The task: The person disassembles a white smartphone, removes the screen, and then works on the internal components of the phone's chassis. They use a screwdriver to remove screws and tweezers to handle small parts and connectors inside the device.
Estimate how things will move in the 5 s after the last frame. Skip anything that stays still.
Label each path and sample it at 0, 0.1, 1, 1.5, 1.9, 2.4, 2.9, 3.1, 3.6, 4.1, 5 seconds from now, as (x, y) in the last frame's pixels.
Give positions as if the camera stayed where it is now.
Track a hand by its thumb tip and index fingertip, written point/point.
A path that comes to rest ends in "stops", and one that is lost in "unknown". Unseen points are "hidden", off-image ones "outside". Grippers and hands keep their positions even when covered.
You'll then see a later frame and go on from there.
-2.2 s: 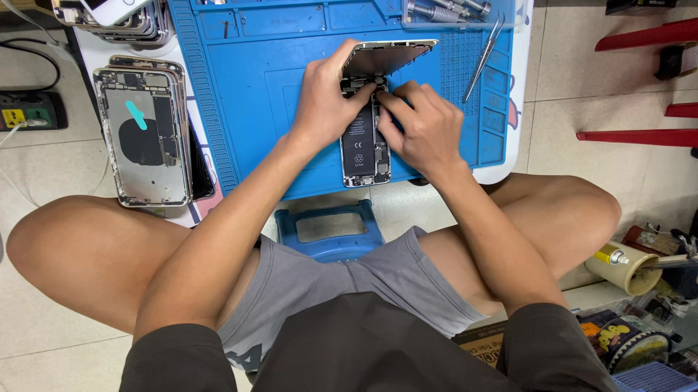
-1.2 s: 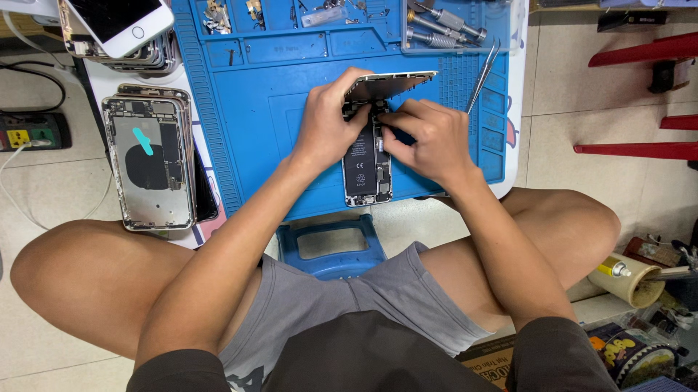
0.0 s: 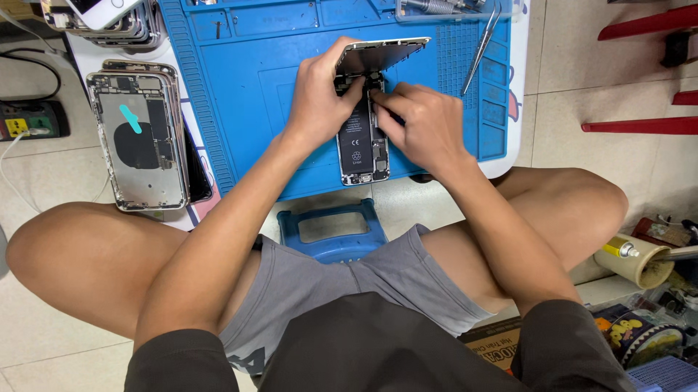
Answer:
right hand: (377, 101)/(372, 98) (390, 101)/(383, 108) (385, 97)/(380, 93) (385, 97)/(384, 94) (397, 85)/(391, 86) (385, 91)/(388, 94) (382, 88)/(387, 98) (380, 86)/(389, 94) (382, 86)/(394, 87) (377, 83)/(389, 93) (387, 88)/(396, 91)

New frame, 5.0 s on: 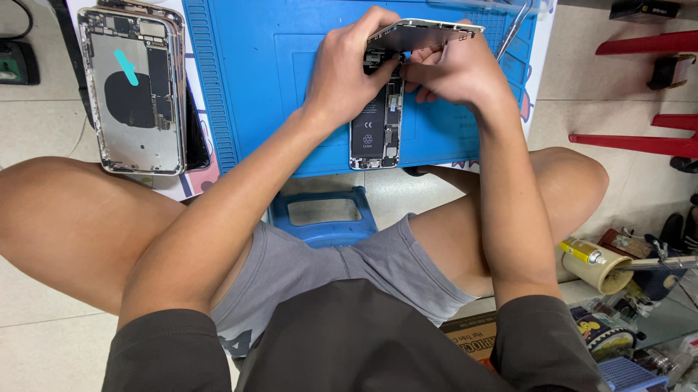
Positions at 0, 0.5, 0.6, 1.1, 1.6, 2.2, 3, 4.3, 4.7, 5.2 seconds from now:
left hand: (392, 60)/(396, 33) (391, 59)/(395, 32) (391, 59)/(396, 34) (390, 53)/(393, 45) (388, 53)/(395, 48) (378, 62)/(397, 52) (354, 103)/(371, 54) (350, 98)/(372, 56) (340, 81)/(371, 57) (368, 99)/(370, 59)
right hand: (408, 72)/(418, 76) (410, 72)/(416, 79) (409, 70)/(415, 80) (414, 75)/(420, 79) (404, 71)/(411, 81) (437, 77)/(430, 55) (408, 137)/(390, 133) (400, 158)/(386, 162) (395, 154)/(380, 157) (390, 151)/(375, 159)

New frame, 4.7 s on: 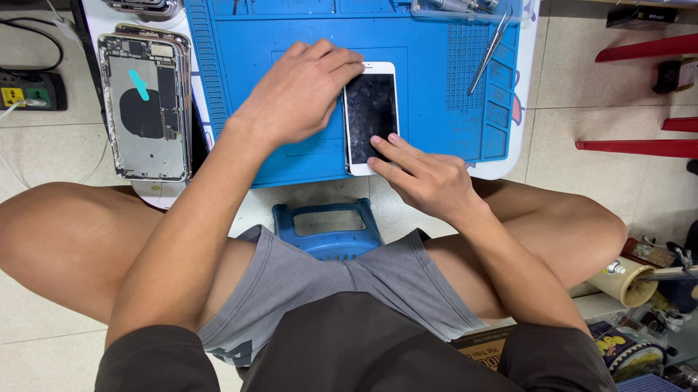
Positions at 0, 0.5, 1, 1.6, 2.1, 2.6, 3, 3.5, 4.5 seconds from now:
white smartphone: (371, 118) (370, 118) (369, 119) (372, 119) (376, 119) (412, 61) (376, 82) (343, 86) (367, 89)
left hand: (332, 91)/(361, 68) (360, 107)/(360, 71) (357, 111)/(361, 71) (356, 106)/(362, 78) (360, 100)/(363, 74) (371, 78)/(376, 57) (335, 90)/(337, 87) (345, 93)/(349, 77) (363, 93)/(372, 85)
right hand: (387, 157)/(372, 161) (383, 155)/(368, 163) (387, 163)/(370, 164) (388, 171)/(377, 164) (386, 181)/(375, 173) (473, 59)/(460, 43) (418, 93)/(411, 66) (353, 88)/(350, 85) (372, 89)/(375, 89)

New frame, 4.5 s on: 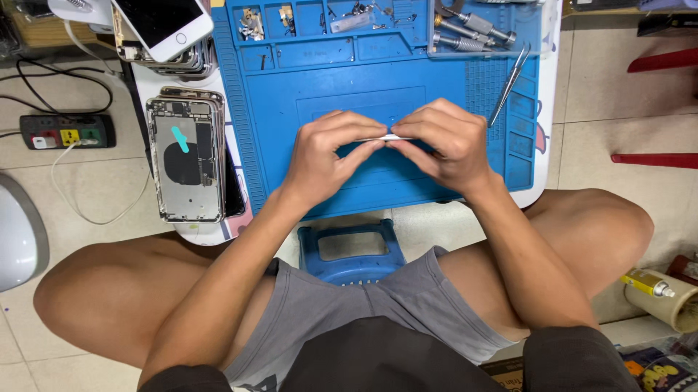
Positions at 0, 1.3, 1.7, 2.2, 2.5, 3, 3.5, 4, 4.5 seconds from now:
white smartphone: (386, 136) (413, 138) (413, 141) (420, 148) (404, 159) (397, 158) (380, 155) (363, 152) (363, 150)
left hand: (382, 140)/(390, 133) (405, 136)/(405, 141) (407, 139)/(406, 145) (394, 151)/(396, 144) (397, 169)/(402, 169) (389, 169)/(391, 171) (370, 167)/(377, 155) (369, 161)/(370, 155) (362, 153)/(368, 158)
right hand: (391, 135)/(394, 135) (411, 141)/(411, 139) (422, 145)/(435, 148) (432, 149)/(449, 149) (405, 172)/(411, 174) (398, 174)/(404, 170) (393, 156)/(398, 158) (376, 151)/(389, 147) (386, 144)/(389, 149)

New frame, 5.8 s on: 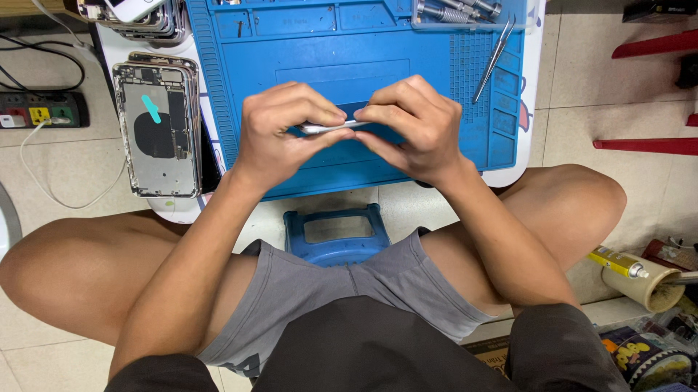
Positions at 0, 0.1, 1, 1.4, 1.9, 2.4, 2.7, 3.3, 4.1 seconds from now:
white smartphone: (349, 118) (349, 119) (358, 112) (358, 108) (360, 106) (357, 108) (356, 105) (366, 80) (396, 106)
left hand: (354, 125)/(345, 125) (353, 123)/(344, 123) (347, 114)/(343, 113) (339, 105)/(339, 107) (355, 105)/(355, 111) (354, 103)/(353, 108) (355, 102)/(353, 106) (357, 89)/(363, 88) (389, 166)/(374, 75)
right hand: (355, 119)/(357, 117) (358, 114)/(358, 119) (370, 116)/(382, 114) (375, 108)/(382, 109) (372, 111)/(387, 118) (373, 108)/(372, 105) (373, 112)/(373, 104) (382, 104)/(394, 58) (407, 158)/(401, 58)

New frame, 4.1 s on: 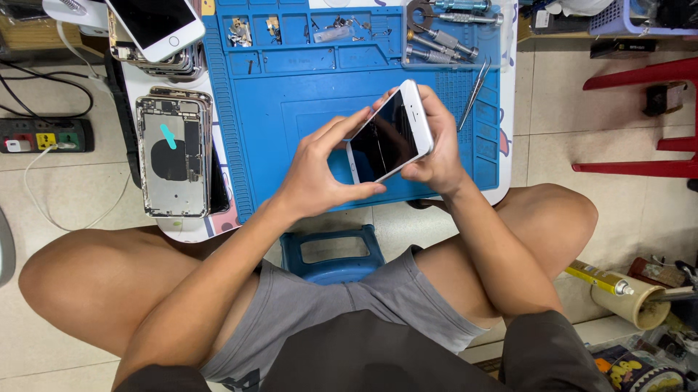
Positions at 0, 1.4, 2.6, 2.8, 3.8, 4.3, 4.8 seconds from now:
white smartphone: (389, 135) (400, 195) (184, 35) outside (143, 40) stops
open silver phone chassis: (172, 156) (172, 156) (172, 156) (172, 156) (128, 169) (129, 176) (136, 168)
turquoise tape strip: (168, 136) (168, 136) (168, 136) (168, 136) (106, 159) (105, 165) (206, 165)
left hand: (384, 188)/(370, 109) (355, 250)/(344, 184) (216, 158)/(117, 111) (215, 158)/(116, 111) (183, 169)/(80, 127) (178, 168)/(70, 132) (203, 171)/(68, 130)
right hand: (400, 180)/(393, 95) (416, 192)/(400, 185) (210, 46)/(210, 1) outside (222, 170)/(214, 148) (206, 172)/(209, 145) (214, 168)/(202, 153)

